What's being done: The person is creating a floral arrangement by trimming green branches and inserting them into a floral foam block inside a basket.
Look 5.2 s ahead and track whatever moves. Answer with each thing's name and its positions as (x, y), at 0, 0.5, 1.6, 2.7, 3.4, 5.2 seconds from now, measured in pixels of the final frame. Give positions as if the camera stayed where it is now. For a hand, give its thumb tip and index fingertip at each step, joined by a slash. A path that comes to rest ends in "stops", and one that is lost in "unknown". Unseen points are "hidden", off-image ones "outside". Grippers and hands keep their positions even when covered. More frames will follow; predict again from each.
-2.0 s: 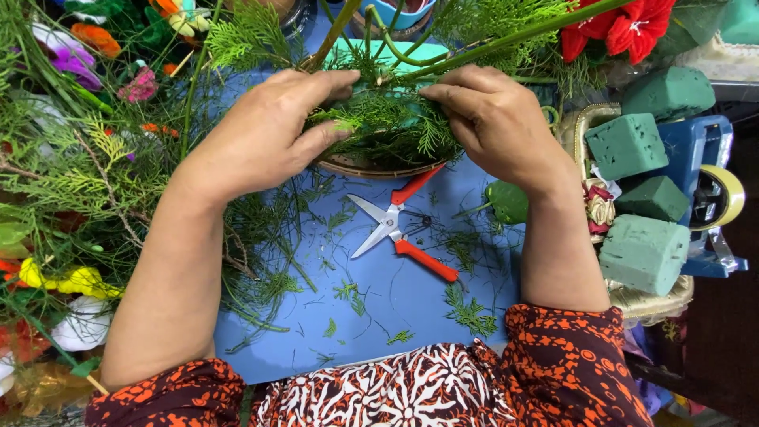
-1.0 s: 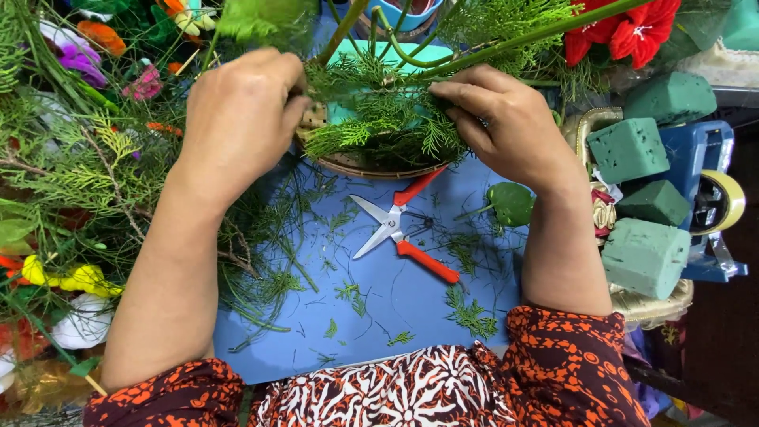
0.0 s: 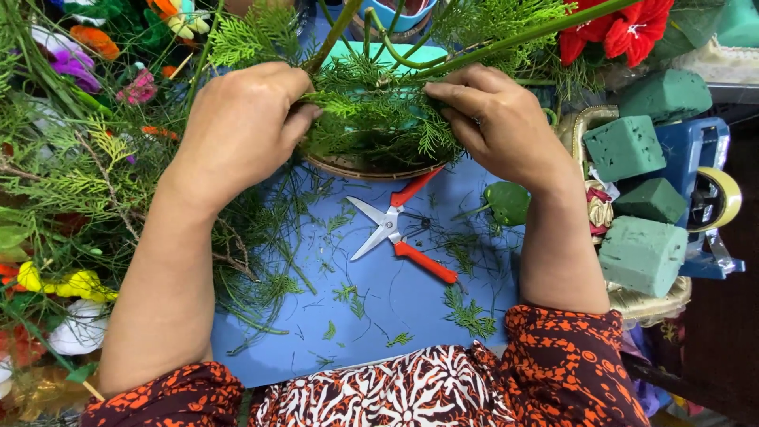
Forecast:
sparse brown-stemmed cypress branch: (109, 192) (109, 192) (109, 192) (141, 199) (145, 191) (166, 207)
left hand: (314, 111)/(295, 105) (314, 126)/(297, 108) (231, 117)/(221, 103) (204, 258)/(188, 236) (200, 251)/(192, 214) (102, 157)/(84, 111)
right hand: (452, 107)/(428, 86) (453, 110)/(430, 81) (476, 142)/(452, 112) (416, 287)/(394, 208) (427, 270)/(396, 201) (421, 240)/(410, 191)

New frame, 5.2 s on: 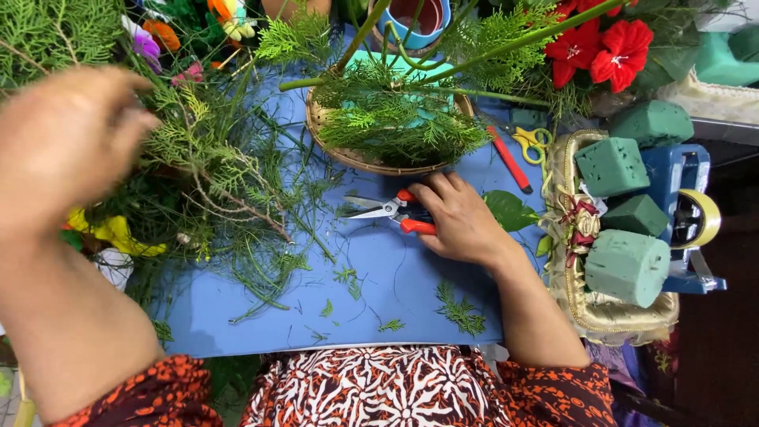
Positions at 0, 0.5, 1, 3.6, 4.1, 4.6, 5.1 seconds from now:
red-handled pruning shears: (393, 209) (393, 210) (394, 206) (323, 180) (245, 107) (213, 70) (192, 64)
large leafy cypress branch: (53, 36) (53, 36) (99, 58) (153, 63) (138, 69) (127, 68) (127, 76)
right hand: (419, 233)/(412, 187) (422, 232)/(410, 191) (420, 230)/(411, 186) (333, 218)/(323, 184) (252, 156)/(262, 136) (216, 123)/(244, 82) (194, 117)/(230, 81)

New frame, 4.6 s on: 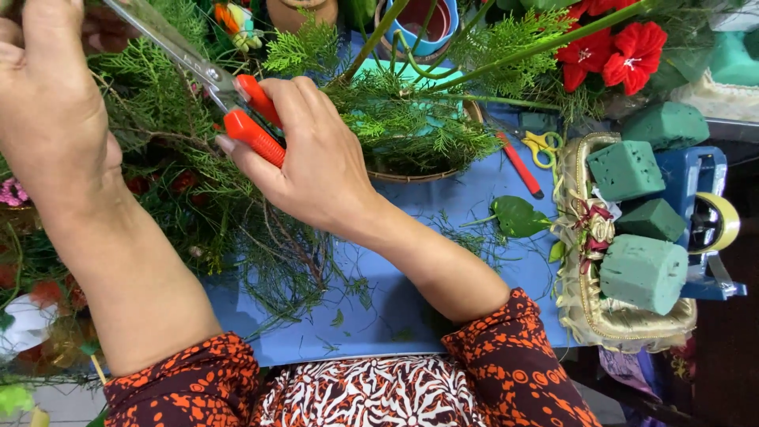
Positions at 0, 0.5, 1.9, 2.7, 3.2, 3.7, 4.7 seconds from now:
red-handled pruning shears: (222, 88) (199, 82) (207, 88) (205, 98) (212, 126) (339, 237) (393, 237)
large leafy cypress branch: (136, 89) (137, 98) outside (167, 105) stops
bushy green cypress sprig: hidden hidden hidden outside outside outside (373, 78)
left hand: outside/(91, 6) outside/(84, 18) (38, 73)/(93, 26) outside outside outside (317, 112)/(321, 117)
right hand: (226, 142)/(253, 98) (203, 137)/(239, 98) (217, 136)/(249, 122) (221, 136)/(250, 125) (229, 170)/(266, 148) (359, 256)/(352, 207) (417, 279)/(389, 204)

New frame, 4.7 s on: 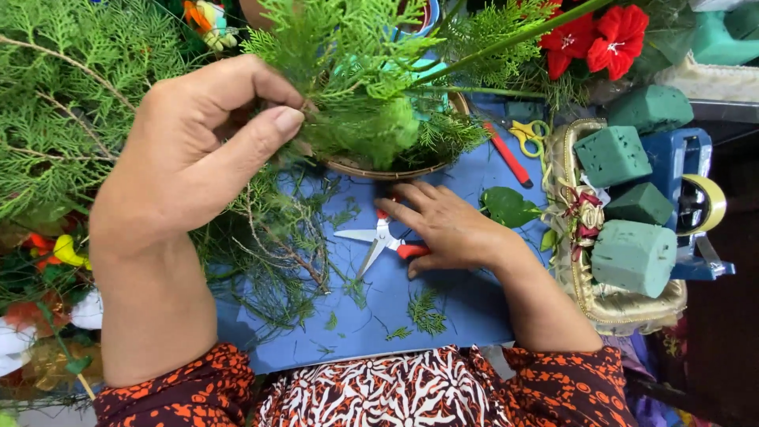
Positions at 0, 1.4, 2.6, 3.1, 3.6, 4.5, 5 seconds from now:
bushy green cypress sprig: (350, 77) (423, 140) (472, 108) (431, 112) (402, 113) (408, 113) (436, 108)
left hand: (292, 116)/(297, 121) (366, 118)/(365, 125) (336, 129)/(326, 92) (339, 125)/(333, 93) (343, 121)/(346, 101) (409, 144)/(406, 120) (404, 147)/(404, 116)
right hand: (409, 278)/(378, 203) (478, 116)/(458, 96) (510, 95)/(483, 90) (453, 79)/(441, 88) (434, 84)/(422, 97) (423, 94)/(418, 99) (466, 98)/(458, 90)

